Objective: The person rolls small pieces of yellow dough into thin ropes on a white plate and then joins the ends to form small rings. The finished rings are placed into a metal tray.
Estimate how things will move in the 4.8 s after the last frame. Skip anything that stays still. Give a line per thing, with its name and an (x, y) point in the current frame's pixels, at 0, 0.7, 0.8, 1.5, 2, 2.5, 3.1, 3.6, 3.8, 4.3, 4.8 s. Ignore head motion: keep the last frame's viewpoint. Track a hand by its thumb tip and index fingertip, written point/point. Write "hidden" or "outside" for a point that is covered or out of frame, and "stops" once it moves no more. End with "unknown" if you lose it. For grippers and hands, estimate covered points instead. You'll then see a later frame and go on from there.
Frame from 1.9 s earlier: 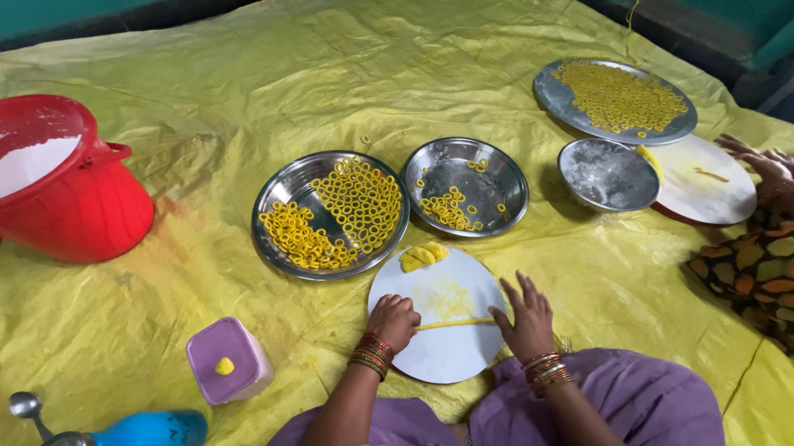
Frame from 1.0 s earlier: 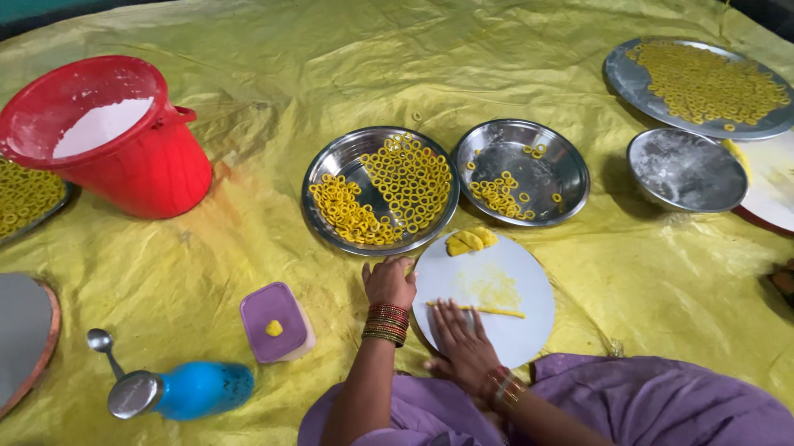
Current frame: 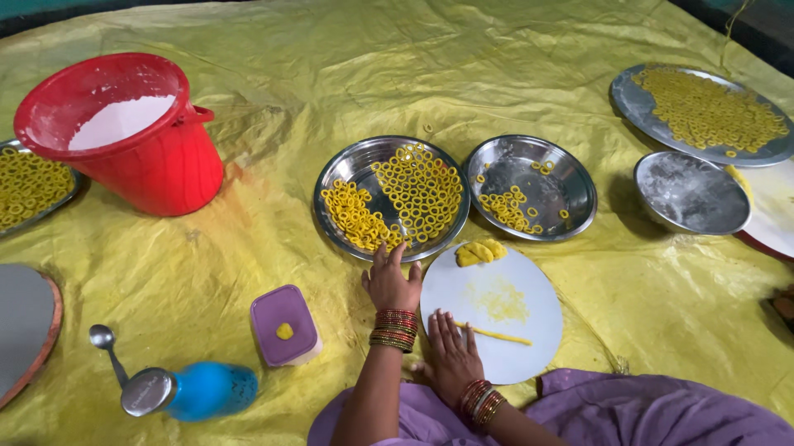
thin yellow dough rope: (484, 332) (485, 325) (486, 309) (487, 311) (499, 318) (488, 309) (495, 305) (496, 306) (497, 304) (496, 304) (480, 325)
left hand: (418, 266)/(402, 244) (424, 270)/(412, 250) (423, 271)/(411, 252) (419, 274)/(410, 258) (494, 305)/(497, 265) (435, 275)/(430, 249) (434, 283)/(426, 264) (433, 284)/(425, 268) (430, 284)/(423, 268) (428, 293)/(425, 276) (437, 321)/(444, 309)
right hand: (416, 360)/(435, 312) (424, 348)/(448, 300) (426, 318)/(456, 277) (428, 319)/(459, 280) (432, 331)/(449, 291) (436, 326)/(468, 286) (445, 310)/(482, 277) (451, 313)/(487, 281) (453, 312)/(489, 280) (457, 303)/(495, 274) (512, 352)/(520, 327)

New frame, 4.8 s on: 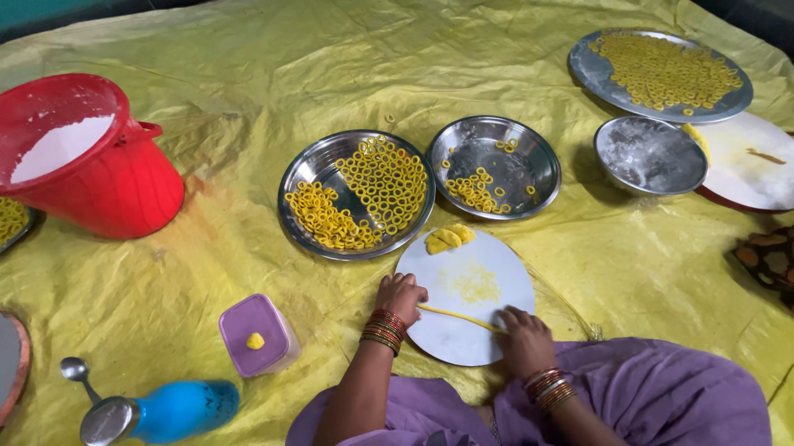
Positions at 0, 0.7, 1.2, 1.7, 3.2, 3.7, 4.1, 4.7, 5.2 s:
thin yellow dough rope: (460, 316) (449, 302) (456, 282) (458, 282) (467, 294) (469, 311) (472, 310) (469, 322) (451, 314)
left hand: (418, 317)/(423, 304) (393, 295)/(400, 284) (387, 278)/(380, 262) (389, 277)/(381, 262) (391, 285)/(384, 274) (393, 288)/(388, 278) (397, 293)/(397, 277) (414, 314)/(420, 318) (392, 295)/(401, 292)
right hand: (494, 338)/(500, 312) (474, 317)/(479, 288) (397, 311)/(412, 268) (399, 305)/(418, 262) (412, 319)/(437, 277) (422, 343)/(444, 297) (425, 344)/(452, 299) (525, 337)/(521, 326) (507, 311)/(503, 291)

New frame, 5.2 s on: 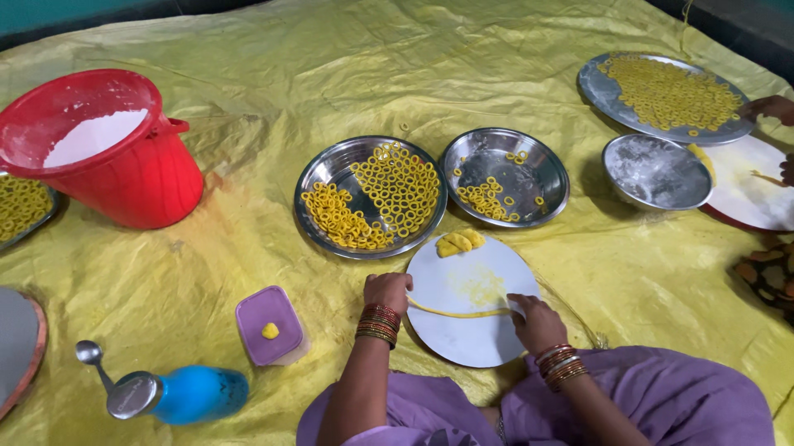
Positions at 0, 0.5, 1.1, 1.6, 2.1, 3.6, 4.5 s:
thin yellow dough rope: (459, 315) (455, 297) (455, 294) (457, 311) (465, 319) (464, 304) (474, 294)
left hand: (402, 294)/(410, 291) (395, 292)/(402, 283) (401, 289)/(403, 280) (398, 289)/(399, 281) (399, 288)/(398, 278) stops
right hand: (514, 314)/(510, 294) (433, 317)/(455, 273) (438, 306)/(465, 267) (449, 348)/(473, 303) (461, 363)/(487, 316) (468, 329)/(498, 290) (480, 309)/(510, 274)

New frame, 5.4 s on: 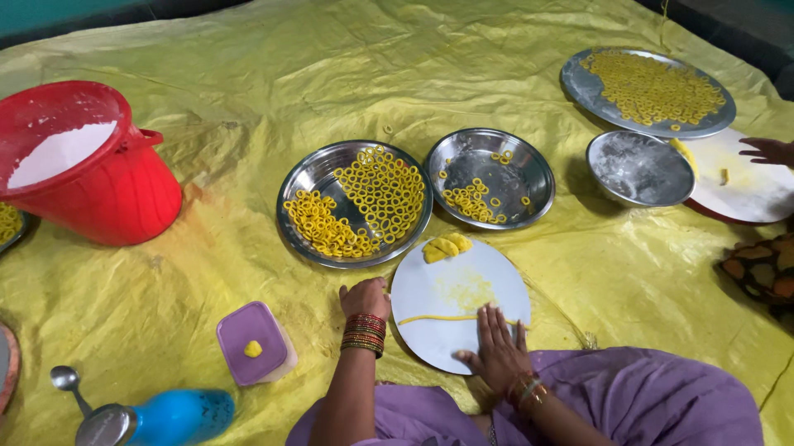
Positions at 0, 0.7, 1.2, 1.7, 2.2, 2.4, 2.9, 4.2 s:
thin yellow dough rope: (462, 318) (462, 316) (466, 315) (463, 297) stops
right hand: (456, 348)/(485, 305) (445, 353)/(474, 309) (451, 352)/(482, 310) (448, 318)/(480, 278) (442, 303)/(472, 266) (431, 325)/(462, 283) (422, 301)/(454, 262) (408, 315)/(437, 274)

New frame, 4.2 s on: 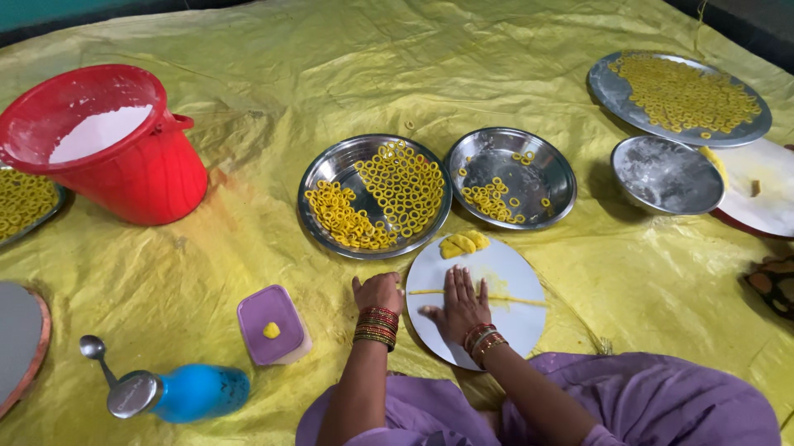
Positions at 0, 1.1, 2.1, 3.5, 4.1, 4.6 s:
thin yellow dough rope: (478, 295) (485, 302) (489, 296) (488, 296) (474, 295) (453, 293)
left hand: (401, 291)/(398, 282) (401, 291)/(402, 282) (402, 283)/(397, 278) (423, 288)/(428, 275) (410, 281)/(410, 281) (390, 286)/(388, 278)
right hand: (422, 310)/(452, 271) (434, 316)/(468, 278) (408, 319)/(420, 274) (557, 319)/(563, 285) (542, 307)/(541, 295) (465, 341)/(486, 298)

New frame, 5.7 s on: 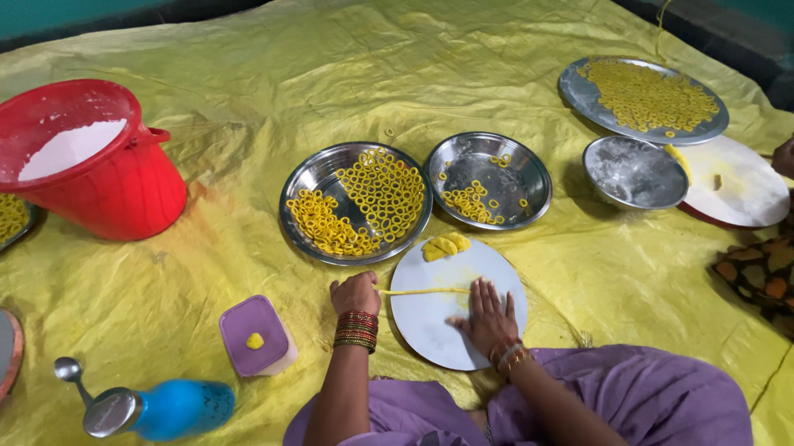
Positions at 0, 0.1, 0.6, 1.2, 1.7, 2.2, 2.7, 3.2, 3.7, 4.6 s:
right hand: (449, 319)/(477, 282) (454, 305)/(484, 270) (458, 306)/(492, 273) (465, 299)/(496, 270) (467, 313)/(501, 282) (474, 336)/(505, 300) (479, 351)/(511, 315) (489, 331)/(522, 298) (488, 324)/(522, 291) (494, 335)/(513, 299)

